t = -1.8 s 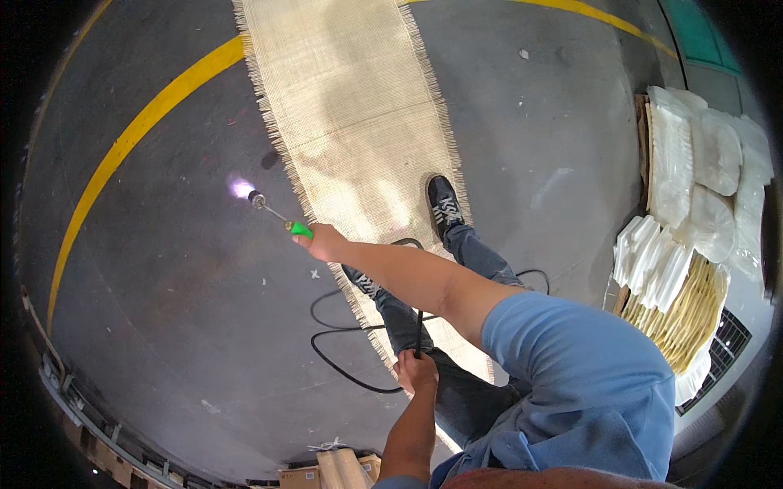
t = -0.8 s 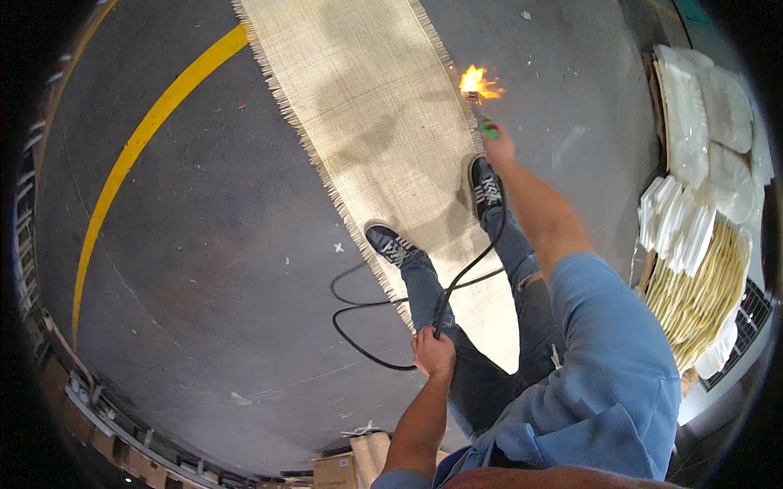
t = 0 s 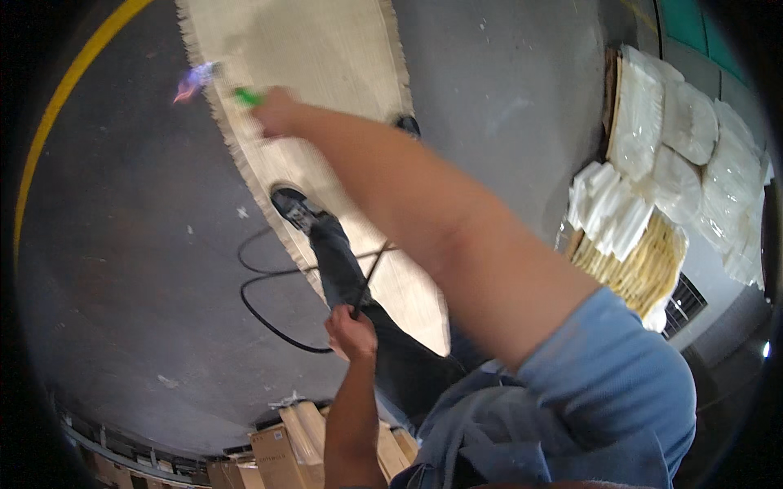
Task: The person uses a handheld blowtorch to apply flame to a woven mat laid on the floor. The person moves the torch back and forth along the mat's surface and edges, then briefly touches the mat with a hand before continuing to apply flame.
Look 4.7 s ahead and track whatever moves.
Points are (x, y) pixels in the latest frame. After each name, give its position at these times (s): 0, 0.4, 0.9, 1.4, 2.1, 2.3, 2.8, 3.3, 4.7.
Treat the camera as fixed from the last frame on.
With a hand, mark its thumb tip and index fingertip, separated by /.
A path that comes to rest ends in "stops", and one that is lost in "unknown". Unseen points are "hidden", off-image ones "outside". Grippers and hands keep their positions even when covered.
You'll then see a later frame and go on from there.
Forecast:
blowtorch with green handle: (239, 92) (526, 87) (315, 112) (268, 133) (429, 74) (312, 94) (249, 128) (474, 82) (483, 39)
black gas hose: (363, 291) (362, 285) (361, 285) (370, 281) (362, 279) (360, 282) (365, 280) (360, 284) (377, 247)
left hand: (354, 312)/(346, 308) (352, 315)/(346, 312) (355, 312)/(350, 310) (361, 307)/(356, 304) (357, 308)/(349, 302) (360, 309)/(350, 304) (360, 308)/(352, 303) (354, 311)/(348, 309) (368, 279)/(361, 279)
right hand: (264, 133)/(260, 115) (511, 88)/(508, 96) (316, 126)/(327, 123) (271, 153)/(284, 147) (417, 83)/(424, 91) (309, 111)/(322, 110) (252, 143)/(267, 139) (461, 83)/(460, 99) (470, 40)/(470, 54)

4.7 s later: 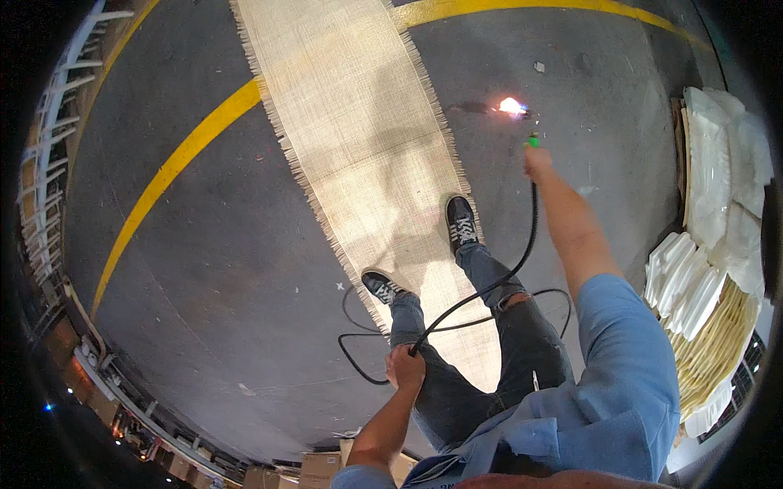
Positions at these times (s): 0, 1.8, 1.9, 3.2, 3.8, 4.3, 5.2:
blowtorch with green handle: (533, 137) (515, 138) (505, 135) (516, 141) (311, 176) (391, 152) (343, 149)
black gas hose: (428, 330) (387, 317) (385, 316) (386, 313) (392, 309) (396, 314) (401, 301)
left hand: (416, 352)/(413, 351) (373, 335)/(369, 331) (374, 334)/(371, 330) (375, 331)/(371, 326) (377, 326)/(374, 322) (382, 326)/(379, 321) (376, 323)/(374, 320)
right hand: (522, 140)/(523, 155) (502, 146)/(508, 158) (497, 144)/(504, 155) (507, 144)/(510, 161) (312, 185)/(327, 183) (394, 156)/(410, 157) (334, 169)/(349, 166)

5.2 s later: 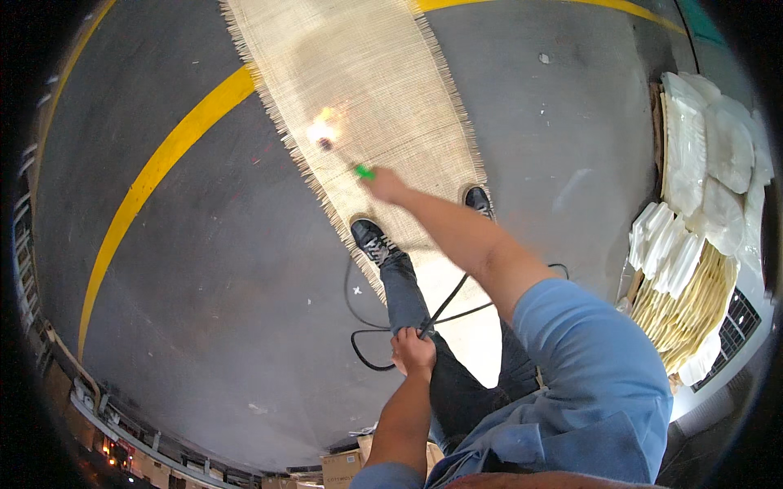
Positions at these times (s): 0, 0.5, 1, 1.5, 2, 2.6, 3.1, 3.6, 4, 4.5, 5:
blowtorch with green handle: (356, 167) (375, 163) (512, 129) (332, 184) (369, 150) (484, 96) (306, 195) (438, 120) (491, 96) (309, 167) (413, 120)
left hand: (417, 340)/(412, 338) (415, 344)/(410, 340) (415, 344)/(407, 339) (411, 340)/(405, 336) (417, 332)/(410, 332) (427, 330)/(419, 329) stops
right hand: (350, 190)/(362, 185) (369, 180)/(381, 179) (496, 132)/(499, 142) (332, 196)/(344, 192) (373, 159)/(386, 158) (476, 114)/(483, 122) (315, 206)/(326, 202) (433, 128)/(445, 129) (487, 103)/(492, 114) (313, 181)/(323, 176) (411, 125)/(422, 128)

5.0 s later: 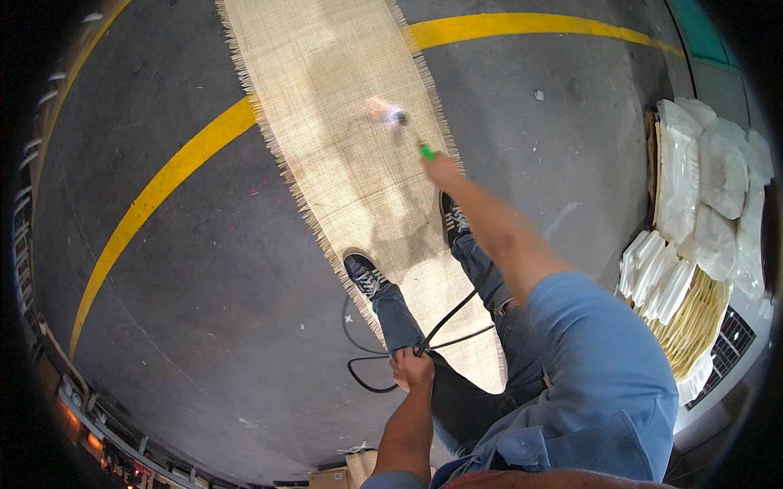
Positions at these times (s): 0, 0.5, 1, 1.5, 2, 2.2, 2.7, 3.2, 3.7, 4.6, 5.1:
blowtorch with green handle: (422, 145) (506, 106) (333, 168) (399, 139) (502, 111) (437, 110) (275, 187) (467, 107) (417, 124) (422, 127) (447, 100)
black gas hose: (432, 333) (435, 317) (420, 305) (414, 307) (399, 307) (404, 303) (403, 303) (404, 304) (401, 307) (402, 311) (407, 304)
left hand: (421, 348)/(415, 348) (419, 343)/(413, 342) (401, 319)/(395, 320) (391, 317)/(383, 317) (380, 315)/(374, 317) (381, 319)/(375, 321) stops
right hand: (420, 152)/(431, 153) (495, 123)/(501, 130) (336, 184)/(347, 182) (398, 149)/(411, 151) (500, 112)/(505, 121) (431, 121)/(443, 126) (285, 198)/(298, 192) (462, 115)/(473, 123) (413, 130)/(426, 134) (419, 132)/(433, 135) (435, 105)/(445, 109)

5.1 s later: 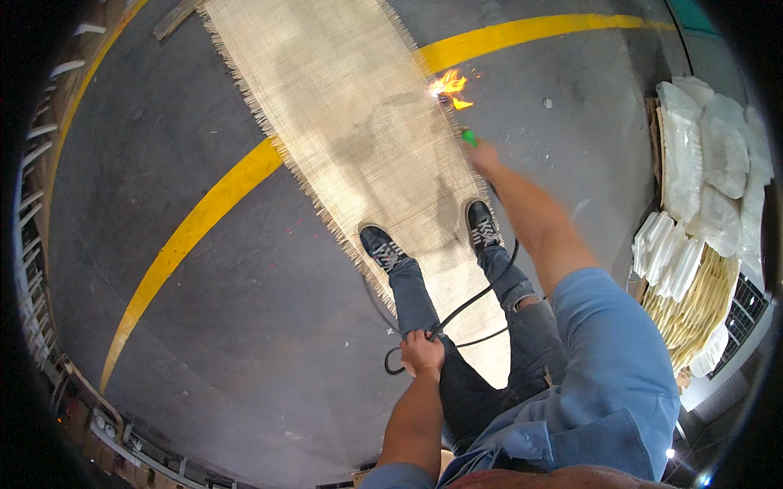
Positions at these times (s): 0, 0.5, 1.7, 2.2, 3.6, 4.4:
blowtorch with green handle: (465, 131) (296, 229) (384, 172) (330, 193) (275, 202) (530, 62)
black gas hose: (447, 320) (441, 322) (449, 317) (445, 318) (439, 306) (455, 276)
left hand: (431, 337)/(423, 335) (430, 335)/(424, 335) (438, 329)/(431, 328) (434, 334)/(427, 333) (427, 323)/(422, 324) (433, 294)/(426, 297)
right hand: (455, 138)/(463, 138) (309, 239)/(316, 232) (388, 176)/(400, 173) (337, 204)/(349, 199) (284, 214)/(297, 208) (517, 67)/(522, 81)

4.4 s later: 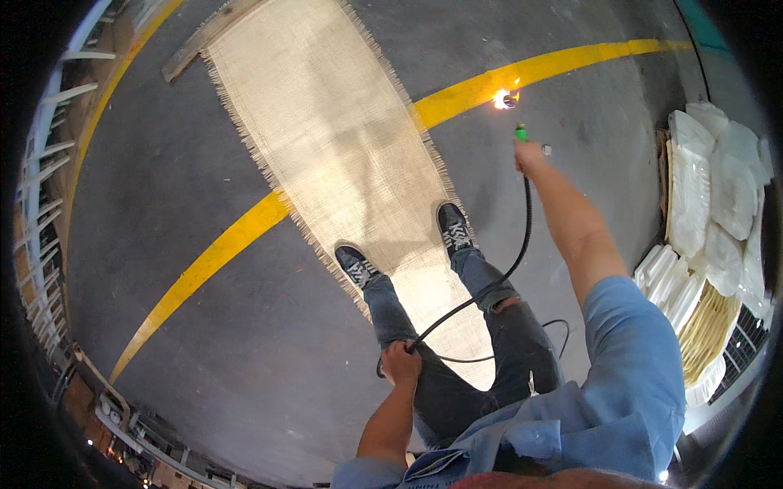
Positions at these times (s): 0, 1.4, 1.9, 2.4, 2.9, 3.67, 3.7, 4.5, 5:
blowtorch with green handle: (520, 128) (517, 160) (397, 199) (300, 265) (495, 152) (277, 273) (273, 277) (492, 140) (321, 221)
black gas hose: (428, 330) (415, 335) (414, 335) (409, 336) (413, 337) (406, 342) (405, 342) (412, 337) (411, 335)
left hand: (408, 344)/(403, 345) (392, 348)/(388, 349) (394, 348)/(389, 347) (392, 348)/(389, 350) (393, 347)/(390, 349) (396, 353)/(391, 353) (395, 354)/(390, 354) (396, 347)/(392, 348) (392, 347)/(388, 350)
right hand: (506, 134)/(510, 148) (498, 172)/(505, 180) (391, 216)/(403, 212) (310, 273)/(320, 265) (482, 160)/(489, 170) (290, 278)/(299, 270) (286, 282)/(295, 274) (478, 147)/(485, 156) (317, 238)/(330, 234)

